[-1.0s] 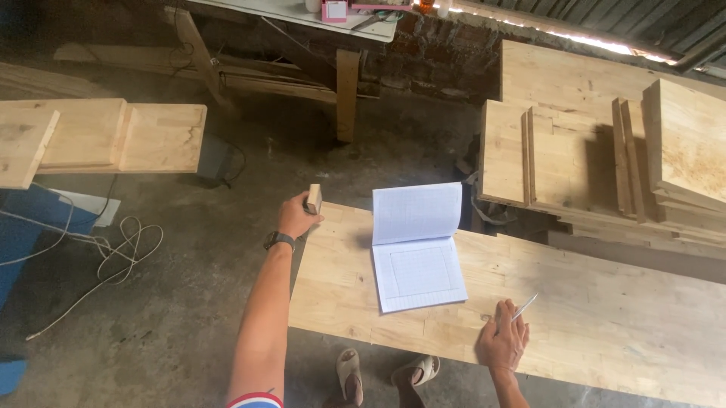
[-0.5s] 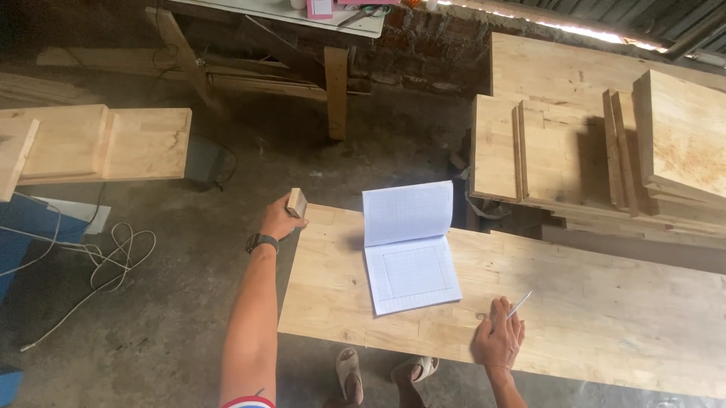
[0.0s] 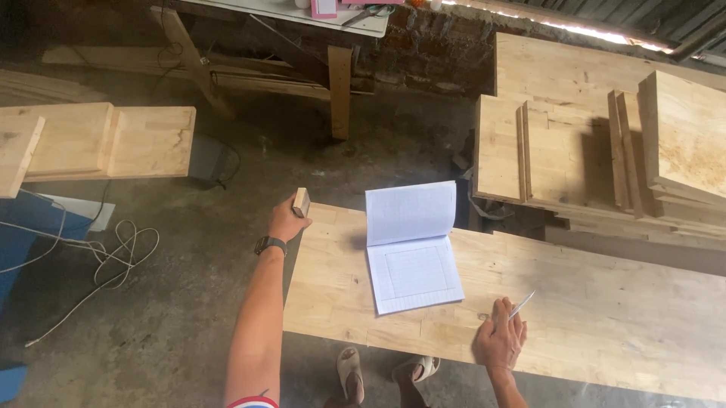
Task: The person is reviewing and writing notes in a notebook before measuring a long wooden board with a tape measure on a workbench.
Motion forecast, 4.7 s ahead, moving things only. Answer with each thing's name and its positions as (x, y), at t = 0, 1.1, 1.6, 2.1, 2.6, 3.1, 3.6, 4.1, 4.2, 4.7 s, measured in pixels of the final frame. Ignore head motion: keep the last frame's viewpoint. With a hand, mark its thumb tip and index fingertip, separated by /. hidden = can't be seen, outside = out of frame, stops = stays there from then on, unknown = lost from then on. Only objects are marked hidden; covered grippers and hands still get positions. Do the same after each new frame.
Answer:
left hand: (310, 221)/(303, 196) (310, 219)/(303, 196) (310, 220)/(301, 196) (310, 218)/(299, 197) (298, 223)/(286, 221) (298, 219)/(289, 213) (309, 220)/(312, 204) stops

